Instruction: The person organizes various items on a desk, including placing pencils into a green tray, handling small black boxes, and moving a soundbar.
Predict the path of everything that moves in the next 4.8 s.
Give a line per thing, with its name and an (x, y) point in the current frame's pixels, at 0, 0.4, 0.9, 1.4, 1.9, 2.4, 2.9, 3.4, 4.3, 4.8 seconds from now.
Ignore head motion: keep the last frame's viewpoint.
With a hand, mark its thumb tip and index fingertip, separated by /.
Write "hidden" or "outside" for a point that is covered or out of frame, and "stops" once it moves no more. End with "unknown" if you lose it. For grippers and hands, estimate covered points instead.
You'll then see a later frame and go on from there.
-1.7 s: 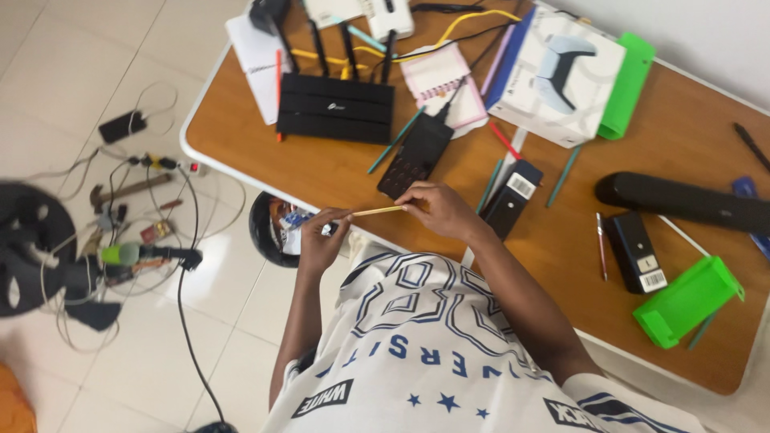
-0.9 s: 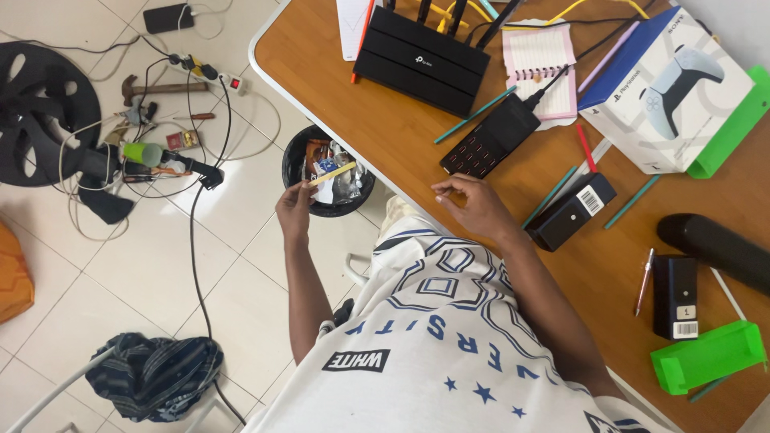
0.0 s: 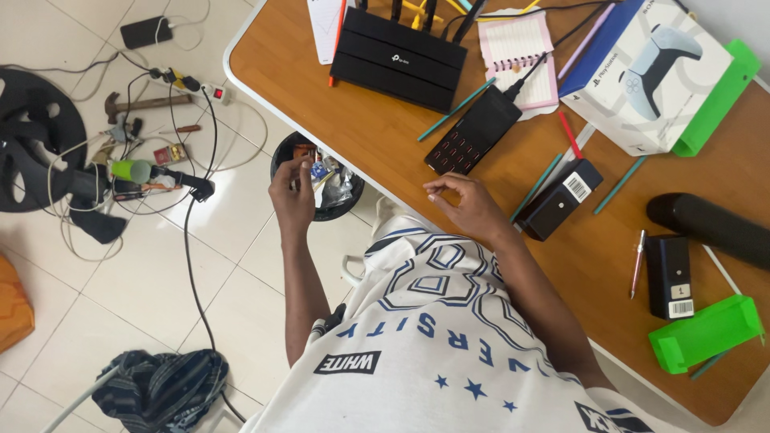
black soundbar: (722, 229) (722, 229) (722, 229) (722, 229) (722, 229) (722, 229) (722, 229) (722, 229) (728, 249) (744, 225)
left hand: (304, 162)/(306, 159) (335, 154)/(336, 151) (398, 148)/(401, 146) (476, 163)/(478, 160) (573, 191)/(575, 187) (656, 230)/(663, 229) (706, 259)/(719, 252) (762, 291)/outside (711, 262)/outside (720, 245)/outside
right hand: (430, 196)/(427, 189) (441, 195)/(439, 186) (473, 193)/(470, 183) (518, 201)/(517, 191) (583, 210)/(584, 201) (663, 242)/(667, 234) (725, 271)/(732, 266) (764, 294)/outside (750, 275)/outside (755, 271)/outside

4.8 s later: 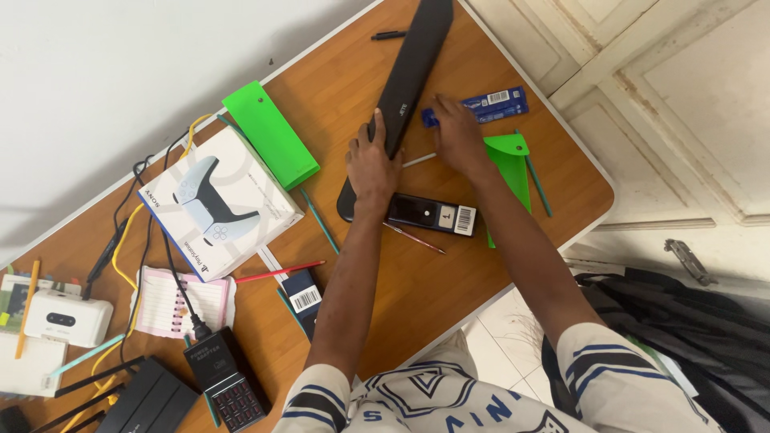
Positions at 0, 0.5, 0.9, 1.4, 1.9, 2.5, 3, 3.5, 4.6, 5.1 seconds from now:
blue wrapper: (475, 108) (474, 111) (444, 128) (396, 198) (376, 233) (331, 288) (293, 335) (249, 403) outside outside
black soundbar: (399, 106) (399, 110) (403, 104) (416, 82) stops
left hand: (402, 155)/(376, 110) (399, 160)/(376, 115) (407, 158)/(383, 117) (376, 195)/(377, 178) (324, 250)/(326, 240) (276, 329)/(273, 315) (252, 394)/(246, 383) outside outside outside
right hand: (440, 127)/(433, 97) (450, 121)/(437, 103) (427, 147)/(418, 122) (396, 206)/(387, 184) (411, 220)/(406, 207) (376, 266)/(366, 251) (326, 298)/(313, 284) (244, 376)/(227, 367) outside outside

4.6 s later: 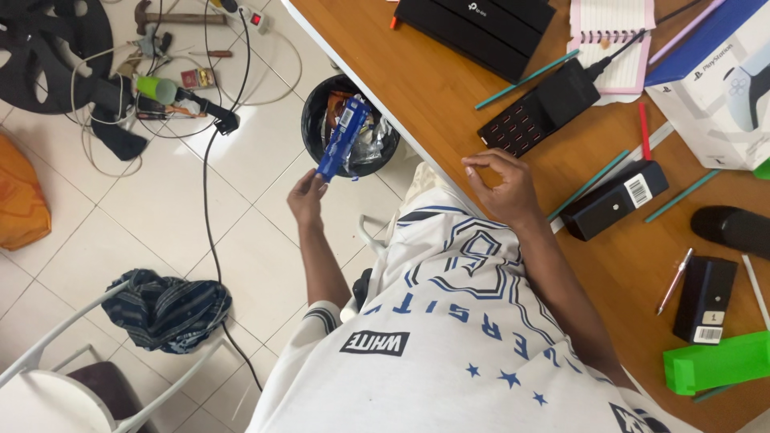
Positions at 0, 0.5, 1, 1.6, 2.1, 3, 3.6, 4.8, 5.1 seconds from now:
blue wrapper: (343, 138) (359, 155) stops
left hand: (320, 173)/(315, 167) (344, 169)/(335, 160) (350, 130)/(347, 120) (434, 111)/(436, 100) (485, 123)/(486, 116) (593, 204)/(599, 197) (615, 230)/(625, 226) (639, 276)/(640, 272) (624, 290)/(630, 286)
right hand: (468, 167)/(467, 161) (471, 167)/(469, 160) (477, 168)/(475, 162) (504, 169)/(502, 162) (542, 181)/(543, 174) (614, 236)/(619, 229) (627, 256)/(633, 247) (630, 289)/(638, 282) (624, 288)/(631, 281)

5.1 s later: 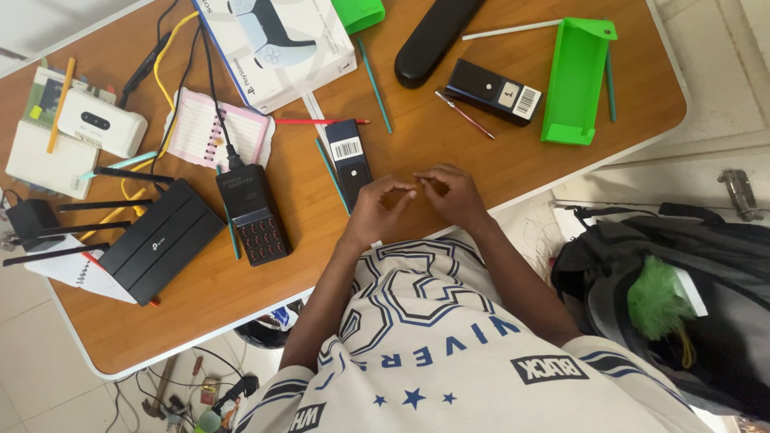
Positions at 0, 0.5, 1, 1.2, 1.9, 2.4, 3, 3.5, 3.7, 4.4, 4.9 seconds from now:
small black box with barcode: (350, 165) (354, 166) (357, 173) (348, 171) (333, 138) (326, 120) (323, 110) (325, 137) (322, 134) (316, 97) (312, 89)
left hand: (412, 196)/(412, 187) (388, 207)/(349, 172) (382, 207)/(349, 171) (361, 209)/(336, 168) (309, 176)/(313, 122) (297, 157)/(308, 102) (297, 145)/(308, 94) (300, 175)/(309, 119) (299, 171)/(308, 118) (293, 133)/(304, 106) (303, 123)/(300, 103)
right hand: (423, 183)/(417, 175) (394, 181)/(382, 168) (375, 155)/(331, 146) (371, 142)/(331, 142) (358, 151)/(344, 112) (348, 139)/(339, 95) (345, 128)/(338, 84) (350, 155)/(342, 111) (349, 153)/(340, 109) (346, 115)/(339, 86) (348, 114)/(339, 81)

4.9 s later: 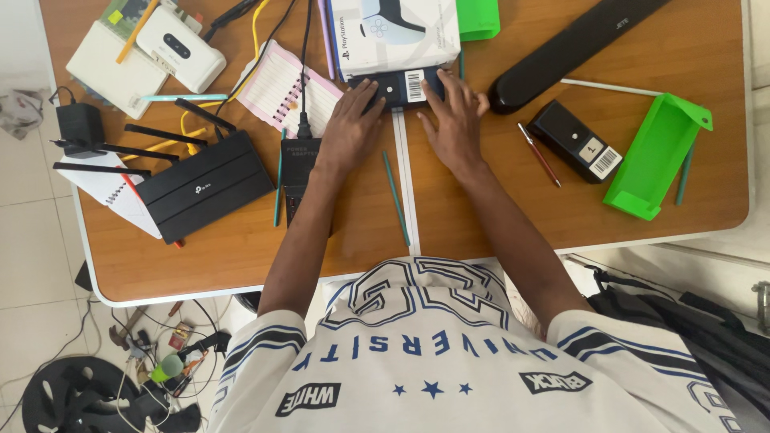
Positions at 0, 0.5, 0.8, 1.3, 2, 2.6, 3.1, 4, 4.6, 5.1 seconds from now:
small black box with barcode: (398, 88) (380, 92) stops
green plastic tray: (656, 156) (656, 156) (656, 156) (656, 156) (671, 154) (673, 146) (532, 144) (403, 228) (393, 263) (391, 234)
left hand: (377, 118)/(382, 98) (444, 149)/(452, 122) (474, 168)/(486, 144) (524, 220)/(545, 199) (550, 244)/(564, 225) (544, 222)/(571, 179) (454, 165)/(449, 95) (354, 222)/(340, 194) (337, 274)/(333, 240) (348, 246)/(329, 213)
right hand: (421, 119)/(423, 85) (463, 146)/(468, 118) (491, 167)/(503, 142) (576, 212)/(600, 197) (597, 201)/(623, 190) (603, 204)/(626, 209) (528, 212)/(546, 209) (454, 247)/(460, 238) (456, 269)/(461, 256) (444, 240)/(452, 230)

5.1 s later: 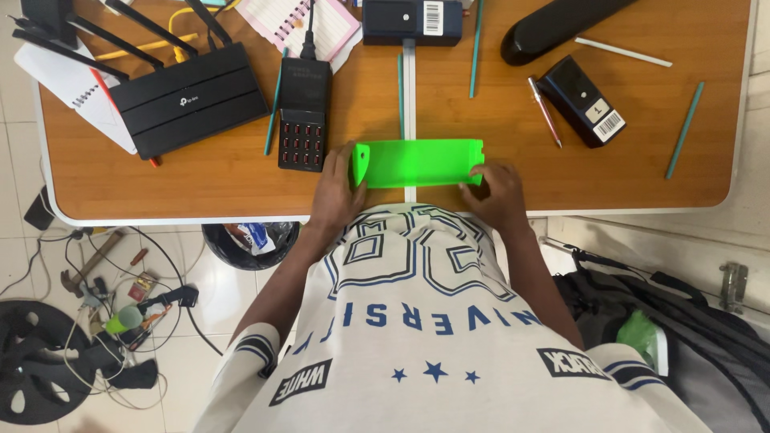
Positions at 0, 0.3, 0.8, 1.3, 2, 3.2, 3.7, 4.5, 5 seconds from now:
green plastic tray: (417, 164) (421, 158) (419, 176) (420, 174) (426, 176) (427, 136) (422, 129) (420, 129) (433, 134)
teal pencil: (401, 102) (401, 102) (401, 102) (401, 102) (389, 84) (438, 82) stops
left hand: (364, 180)/(350, 140) (365, 176)/(351, 133) (366, 194)/(354, 153) (370, 189)/(355, 151) (383, 184)/(362, 152) (385, 136)/(373, 110) (451, 141)/(458, 97) (412, 124)/(378, 81) (403, 152)/(364, 97)
right hand: (462, 187)/(473, 176) (469, 179)/(479, 169) (465, 197)/(473, 183) (472, 190)/(474, 171) (401, 110)/(406, 107) (468, 120)/(471, 100) (472, 119)/(466, 104) (488, 122)/(476, 102) (509, 128)/(499, 105)

